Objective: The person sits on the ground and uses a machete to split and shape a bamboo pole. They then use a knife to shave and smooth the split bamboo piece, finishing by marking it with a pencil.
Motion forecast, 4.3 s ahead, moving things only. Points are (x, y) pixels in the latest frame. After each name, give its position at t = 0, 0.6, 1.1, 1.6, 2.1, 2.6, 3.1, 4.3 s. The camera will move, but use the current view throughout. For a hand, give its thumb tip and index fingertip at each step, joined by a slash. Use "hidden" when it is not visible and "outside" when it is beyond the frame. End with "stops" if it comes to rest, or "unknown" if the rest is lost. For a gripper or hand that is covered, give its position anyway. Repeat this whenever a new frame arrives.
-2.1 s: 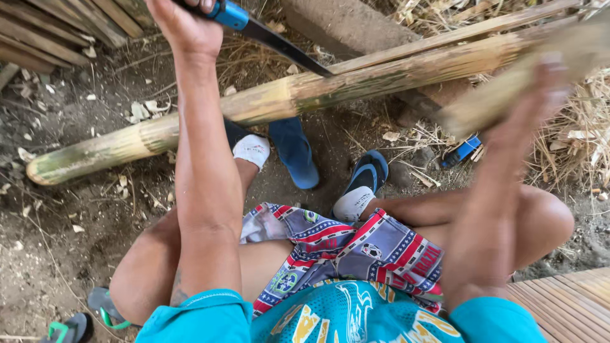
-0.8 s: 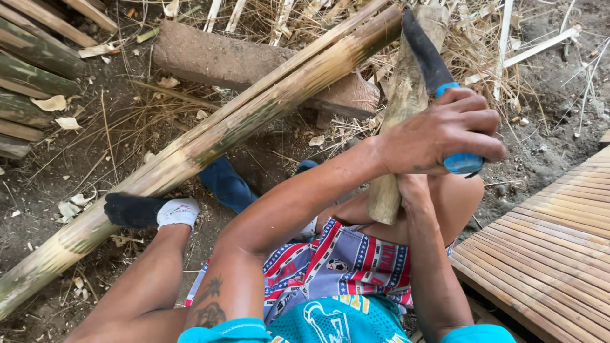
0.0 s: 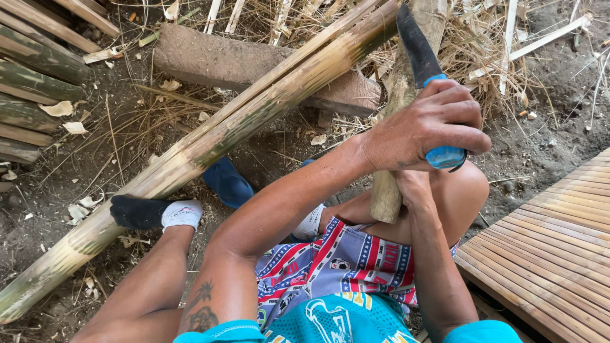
blue-handled machete: (431, 80) (384, 58) outside (313, 15) (289, 128) (46, 157) (24, 173) (404, 102)
thick wooden club: (402, 103) (573, 56) (457, 54) (363, 79) (272, 113) (369, 56) (186, 147) (379, 113)
left hand: (464, 166)/(484, 149) (387, 112)/(400, 109) outside outside (327, 132)/(318, 122) outside outside (430, 178)/(458, 167)
right hand: (390, 151)/(415, 129) (591, 37)/outside (449, 80)/(483, 37) (362, 116)/(381, 72) (295, 155)/(294, 134) (341, 86)/(367, 48) (204, 183)/(208, 146) (371, 156)/(379, 135)

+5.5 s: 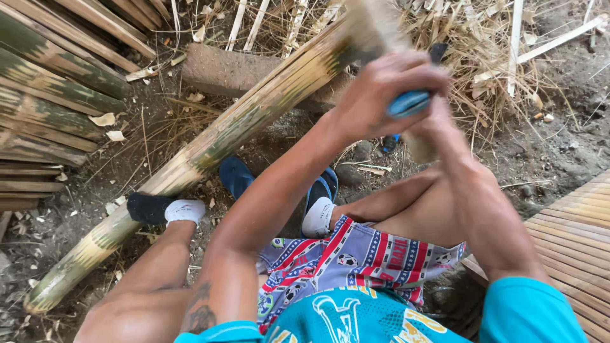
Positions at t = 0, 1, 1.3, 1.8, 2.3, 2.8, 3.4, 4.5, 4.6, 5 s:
blue-handled machete: (400, 93) (223, 58) (151, 100) (71, 150) (77, 150) (137, 111) (375, 86) (276, 27) (276, 23) (266, 27)
thick wooden club: (396, 62) (323, 88) (332, 67) (269, 93) (179, 167) (287, 125) (378, 101) (490, 73) (513, 57) (367, 73)
left hand: (423, 107)/(434, 90) (213, 14)/(222, 28) (112, 89)/(118, 79) (8, 134)/(31, 145) (54, 116)/(52, 115) (168, 85)/(159, 88) (415, 165)/(435, 150) (278, 19)/(274, 9) (278, 10)/(277, 5) outside
right hand: (397, 106)/(418, 70) (328, 124)/(342, 84) (319, 102)/(325, 91) (275, 125)/(288, 93) (187, 201)/(201, 167) (294, 174)/(310, 130) (371, 158)/(377, 142) (468, 92)/(533, 62) (493, 44)/(570, 8) (362, 102)/(382, 53)

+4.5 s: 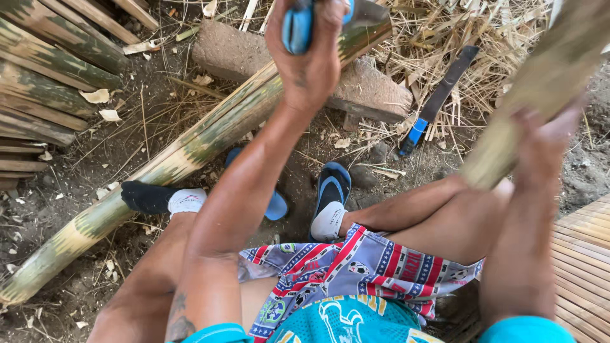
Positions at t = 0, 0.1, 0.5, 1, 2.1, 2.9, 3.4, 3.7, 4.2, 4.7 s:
blue-handled machete: (335, 15) (335, 10) (321, 13) (304, 16) (83, 107) (116, 112) (403, 93) (427, 105) (427, 107) (385, 83)
thick wooden club: (539, 86) (565, 72) (403, 72) (335, 105) (331, 68) (292, 127) (408, 125) (399, 119) (401, 121) (555, 73)
left hand: (339, 6)/outside outside outside (331, 20)/(322, 10) (11, 70)/(28, 83) (74, 62)/(82, 72) (435, 168)/(452, 152) (456, 185)/(475, 169) (453, 186)/(474, 176) (395, 129)/(407, 127)
right hand: (513, 104)/(585, 79) (549, 56)/outside (394, 102)/(419, 51) (334, 136)/(342, 92) (326, 93)/(354, 67) (296, 168)/(312, 136) (390, 168)/(405, 147) (386, 171)/(397, 154) (391, 171)/(396, 157) (537, 76)/(580, 52)

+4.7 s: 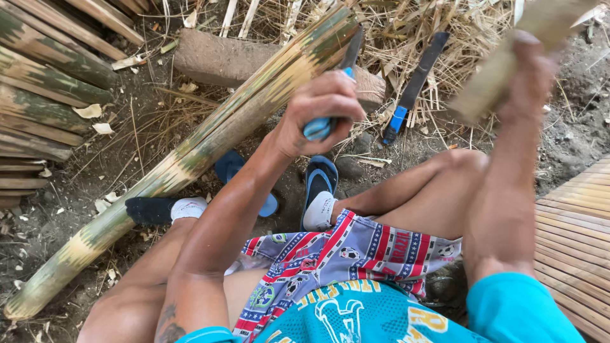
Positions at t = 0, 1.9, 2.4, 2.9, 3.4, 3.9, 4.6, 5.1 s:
blue-handled machete: (345, 74) hidden (70, 128) (122, 81) (382, 88) (380, 89) (374, 80) (309, 35)
thick wooden club: (515, 52) (283, 87) (189, 146) (288, 122) (373, 110) (369, 110) (382, 109) (345, 82)
right hand: (497, 56)/(536, 30) (284, 121)/(298, 83) (200, 178)/(212, 147) (294, 171)/(308, 130) (369, 158)/(379, 135) (365, 159)/(373, 140) (376, 153)/(391, 129) (344, 84)/(361, 33)

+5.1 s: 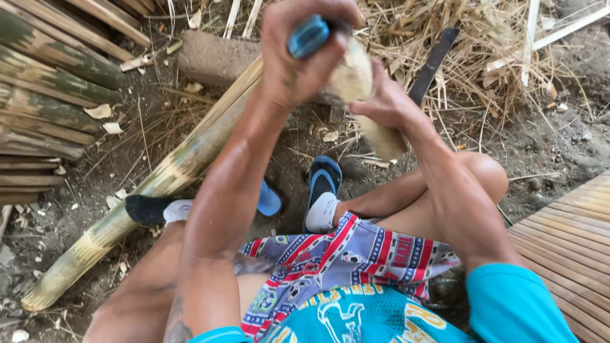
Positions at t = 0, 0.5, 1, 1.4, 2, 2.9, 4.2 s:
blue-handled machete: (319, 34) (224, 75) (173, 119) (152, 95) (237, 90) (389, 79) (321, 54)
thick wooden club: (357, 81) (459, 32) (350, 57) (237, 151) (206, 149) (387, 108) (537, 42)
left hand: (338, 25)/(351, 22) (197, 80)/(203, 76) (182, 114)/(183, 103) (156, 79)/(158, 76) unknown
right hand: (357, 83)/(376, 30) (389, 64)/(429, 20) (324, 111)/(337, 85) (250, 173)/(255, 145) (222, 178)/(234, 152) (378, 155)/(390, 137) (510, 40)/(550, 8)

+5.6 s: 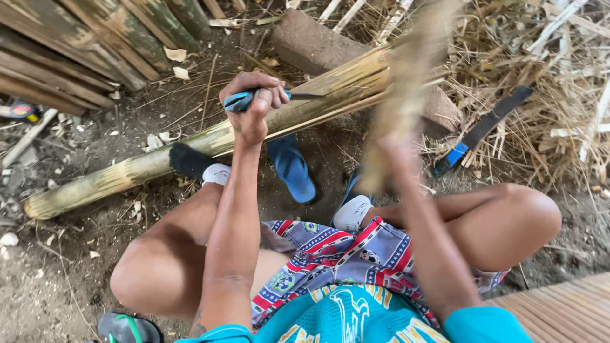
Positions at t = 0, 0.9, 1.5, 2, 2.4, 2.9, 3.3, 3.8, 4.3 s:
blue-handled machete: (278, 96) (156, 72) (213, 29) (496, 115) (491, 114) (495, 103) (481, 68) (375, 74) (318, 86)
thick wooden club: (405, 93) (265, 111) (346, 118) (448, 141) (444, 144) (460, 145) outside (473, 92) (308, 135)
left hand: (281, 101)/(290, 86) (96, 39)/(110, 53) (253, 24)/(247, 25) (509, 193)/(533, 187) (503, 192)/(523, 181) (506, 178)/(527, 163) (476, 114)/(486, 114) (403, 77)/(409, 72) (337, 83)/(342, 73)
right hand: (363, 135)/(384, 113) (271, 139)/(292, 119) (341, 165)/(362, 135) (432, 184)/(439, 170) (424, 186)/(433, 172) (442, 183)/(456, 164) outside (458, 122)/(496, 87) (313, 168)/(324, 133)

